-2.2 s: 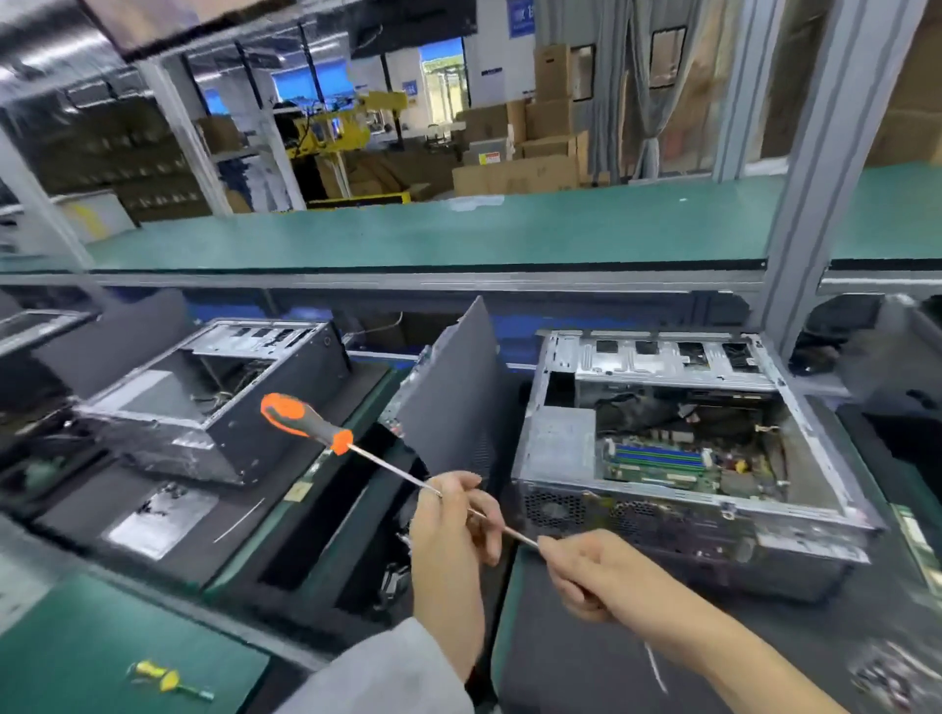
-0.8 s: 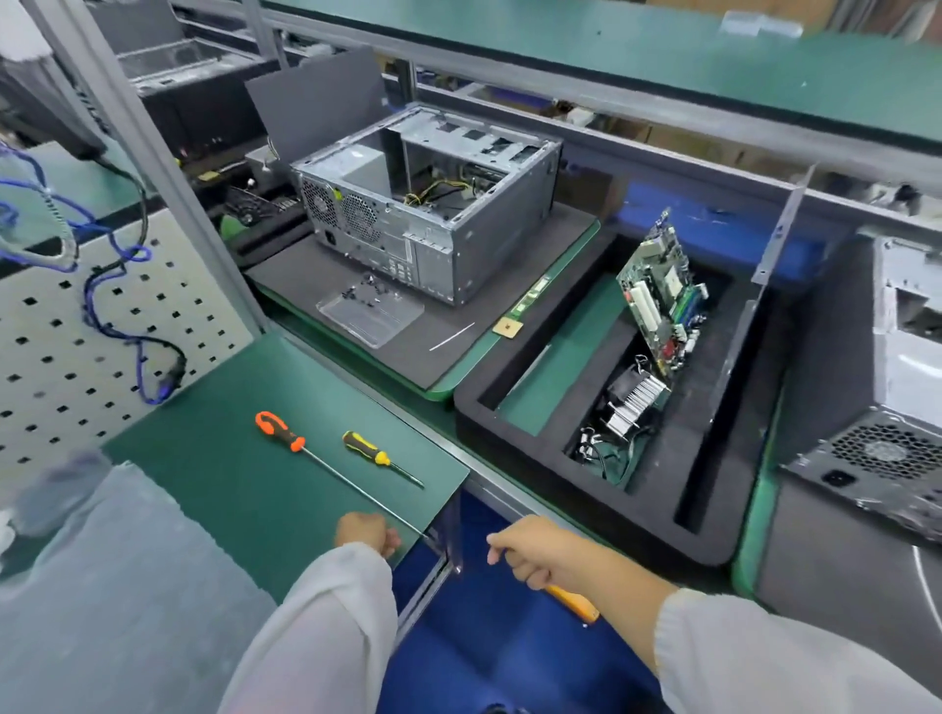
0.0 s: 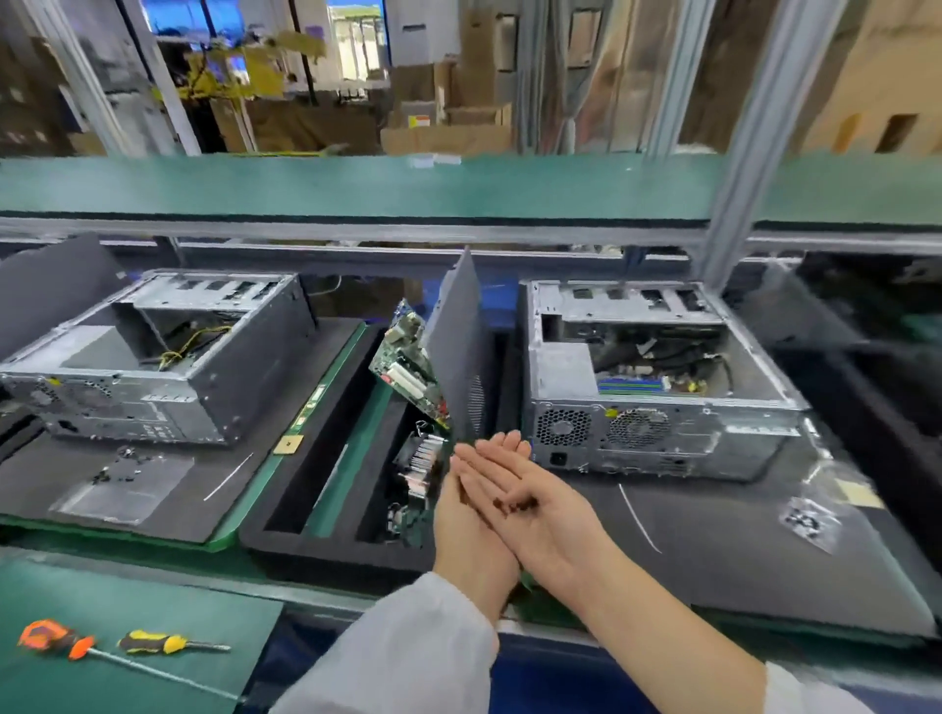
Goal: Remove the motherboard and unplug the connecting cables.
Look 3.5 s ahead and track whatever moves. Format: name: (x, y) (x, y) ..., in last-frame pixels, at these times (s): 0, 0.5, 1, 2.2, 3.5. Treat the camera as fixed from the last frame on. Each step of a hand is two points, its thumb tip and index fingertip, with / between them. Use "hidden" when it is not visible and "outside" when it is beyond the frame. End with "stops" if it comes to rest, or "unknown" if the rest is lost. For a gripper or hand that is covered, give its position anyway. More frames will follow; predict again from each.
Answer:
handful of small black screws: (520, 505) (753, 485) (819, 525) hidden hidden
left hand: (467, 454)/(511, 438) (730, 433)/(752, 416) (797, 478)/(832, 481) (819, 447)/(844, 455) (647, 406)/(610, 408)
right hand: (497, 492)/(471, 454) (800, 408)/(747, 396) (934, 444)/(897, 428) (885, 453)/(863, 453) (660, 448)/(670, 435)

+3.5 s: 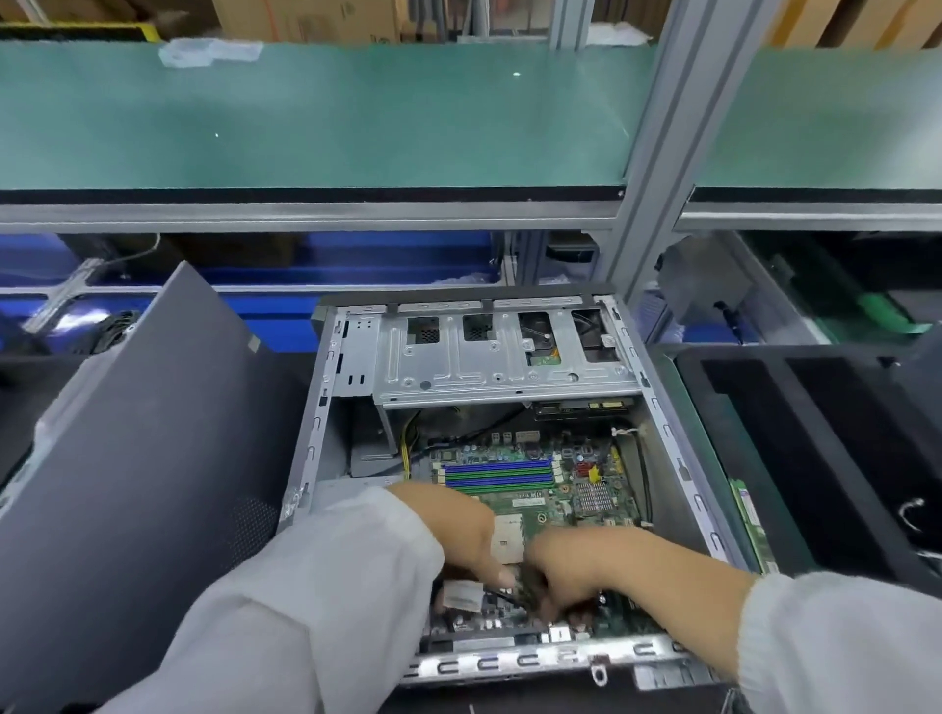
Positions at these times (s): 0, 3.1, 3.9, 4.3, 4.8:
green motherboard: (533, 518) (534, 556) (529, 563) (533, 560) (536, 554)
left hand: (513, 580)/(455, 578) (433, 631)/(427, 603) (435, 628)/(429, 594) (440, 629)/(430, 595) (432, 485)/(434, 478)
right hand: (539, 626)/(555, 600) (495, 505)/(495, 476) (432, 495)/(440, 463) (483, 485)/(475, 447) (573, 483)/(561, 470)

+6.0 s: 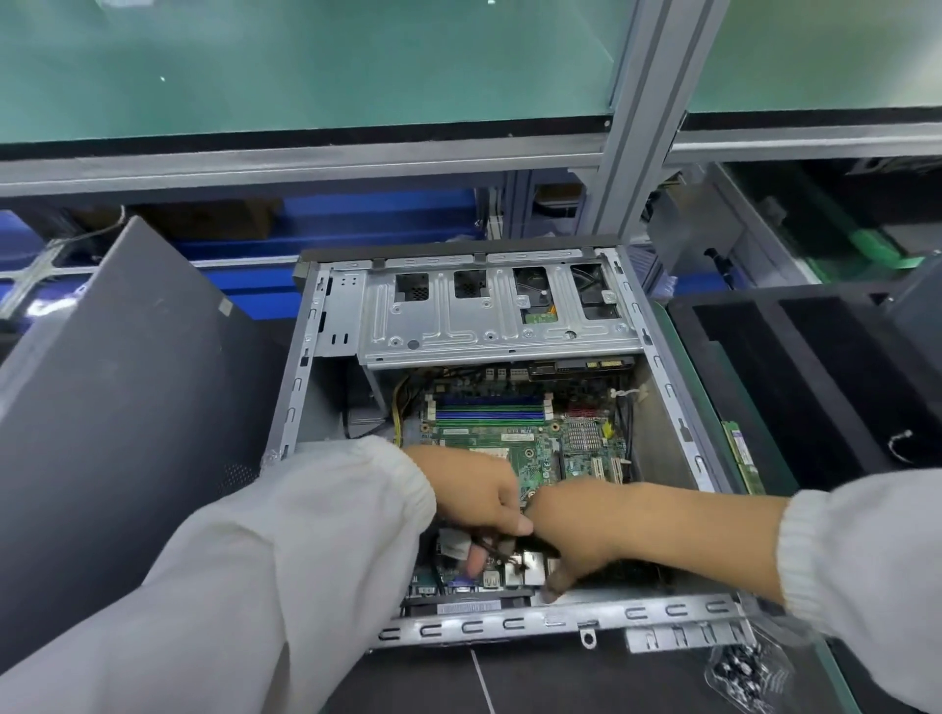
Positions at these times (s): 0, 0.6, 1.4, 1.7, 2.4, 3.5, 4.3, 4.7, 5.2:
green motherboard: (523, 471) (512, 461) (541, 451) (542, 443) (507, 497) outside outside outside outside
left hand: (531, 527)/(494, 555) (443, 562)/(440, 559) (525, 499)/(496, 474) (470, 533)/(526, 498) (321, 334)/(360, 287) unknown
right hand: (545, 595)/(554, 537) (533, 535)/(552, 516) (534, 485)/(568, 476) (533, 471)/(557, 463) (462, 400)/(520, 439) unknown

